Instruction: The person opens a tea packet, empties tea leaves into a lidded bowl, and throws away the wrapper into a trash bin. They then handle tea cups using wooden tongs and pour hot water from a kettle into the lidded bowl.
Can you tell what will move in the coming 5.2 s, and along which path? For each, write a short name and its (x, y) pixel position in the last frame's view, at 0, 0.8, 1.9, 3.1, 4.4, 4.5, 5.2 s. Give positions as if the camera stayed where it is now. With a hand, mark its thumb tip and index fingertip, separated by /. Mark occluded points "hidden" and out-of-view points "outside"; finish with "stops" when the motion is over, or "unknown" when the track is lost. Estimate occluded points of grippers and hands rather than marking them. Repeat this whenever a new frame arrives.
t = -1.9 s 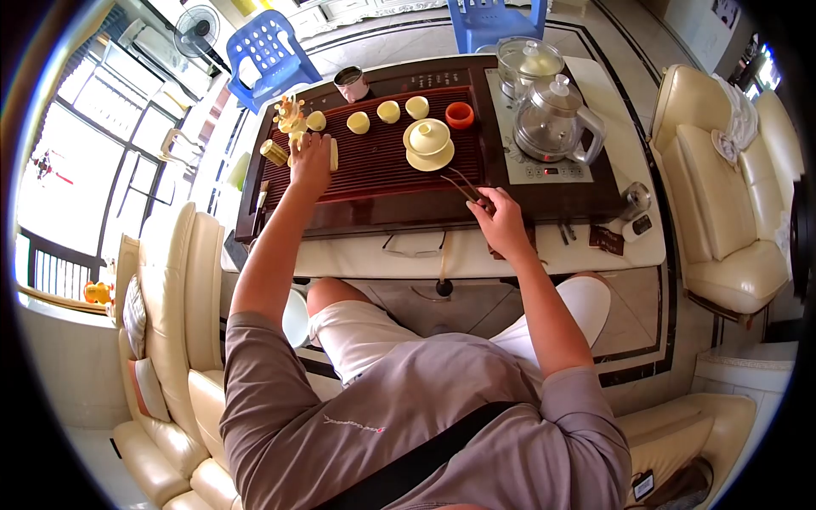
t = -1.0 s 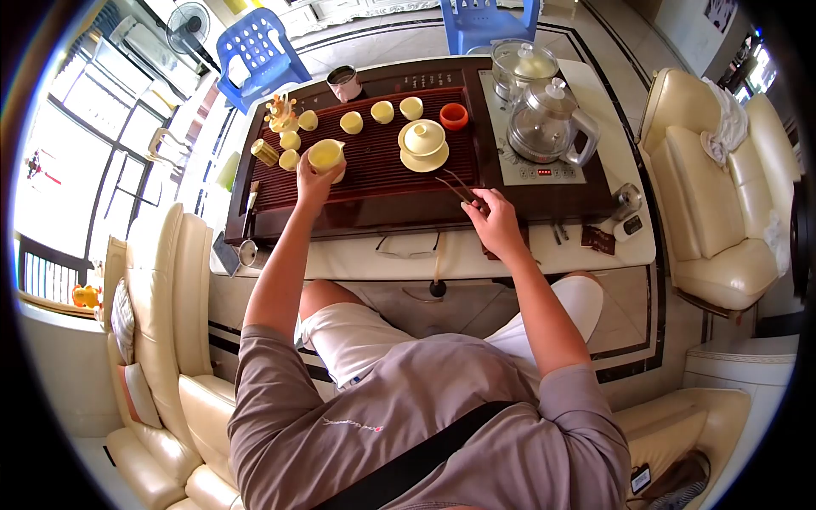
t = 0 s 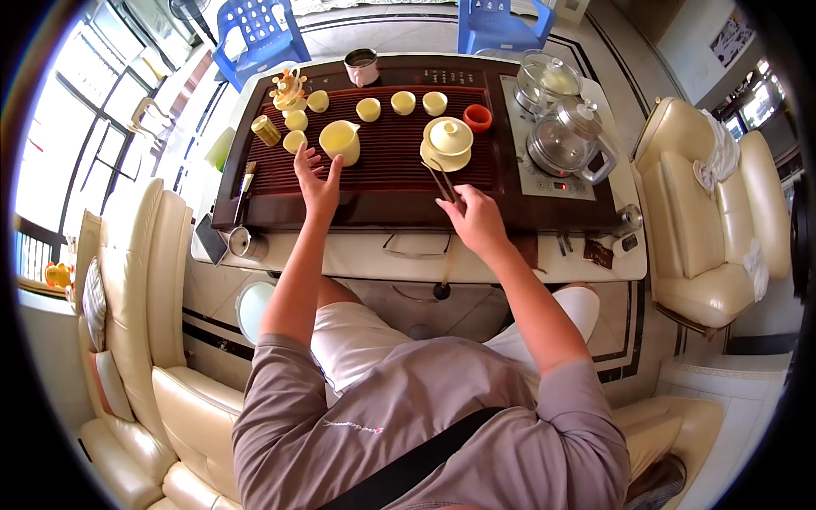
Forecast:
wooden tea tongs: (445, 185) (389, 152) (385, 168) (386, 194) (382, 194) (382, 194) (406, 195)
right hand: (443, 204)/(455, 191) (394, 162)/(403, 158) (383, 176)/(396, 173) (390, 204)/(402, 201) (387, 201)/(388, 200) (395, 200)/(395, 199) (406, 205)/(417, 206)

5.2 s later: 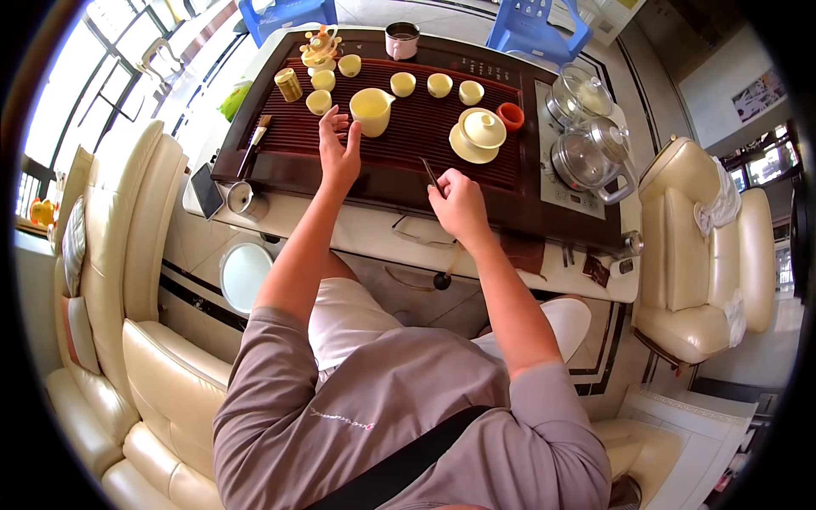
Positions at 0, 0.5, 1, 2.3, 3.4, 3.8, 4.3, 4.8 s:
wooden tea tongs: (432, 178) (432, 179) (428, 173) (249, 259) (316, 210) (349, 180) (331, 157) (318, 140)
round white trash bin lid: (246, 277) (246, 277) (246, 277) (213, 260) (246, 277) stops
left hand: (358, 124)/(338, 107) (359, 125)/(340, 108) (348, 145)/(336, 133) (208, 271)/(205, 277) (274, 281)/(272, 281) (358, 218)/(361, 201) (358, 196)/(358, 196) (336, 157)/(322, 148)
right hand: (430, 188)/(440, 192) (432, 189)/(441, 192) (423, 185)/(435, 187) (236, 274)/(242, 270) (302, 228)/(318, 216) (339, 198)/(365, 203) (372, 226)/(376, 221) (493, 282)/(490, 276)

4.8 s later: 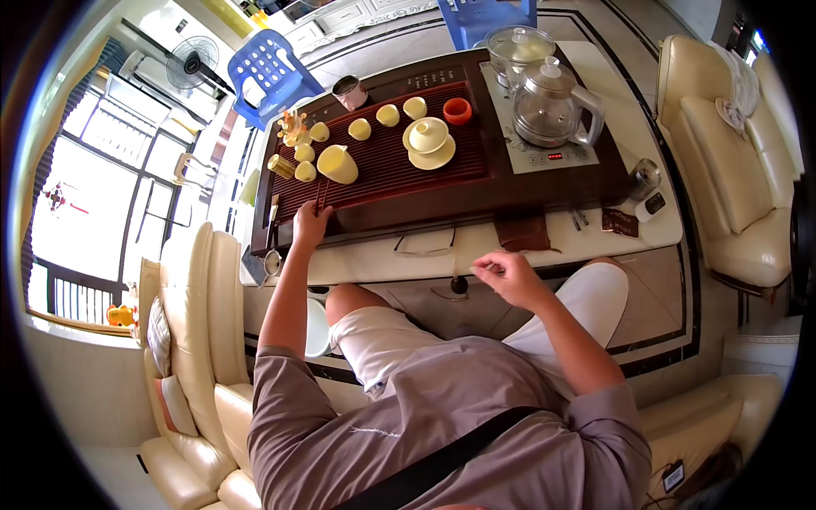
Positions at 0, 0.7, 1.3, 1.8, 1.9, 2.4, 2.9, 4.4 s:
pale yellow tea bowl lid: (427, 134) (427, 134) (425, 131) (405, 121) (392, 128) (392, 172) stops
glass kettle with gray handle: (548, 108) (548, 108) (547, 108) (540, 104) (533, 108) (501, 129) (493, 131) (489, 124)
left hand: (331, 209)/(319, 206) (331, 195)/(325, 192) (428, 136)/(420, 123) (393, 124)/(396, 125) (380, 132)/(387, 130) (375, 176)/(382, 168) stops
right hand: (474, 272)/(476, 267) (584, 137)/(586, 138) (595, 87)/(587, 109) (594, 72)/(587, 90) (582, 67)/(578, 88) (524, 65)/(543, 96) (499, 63)/(526, 95) (482, 58)/(513, 91)

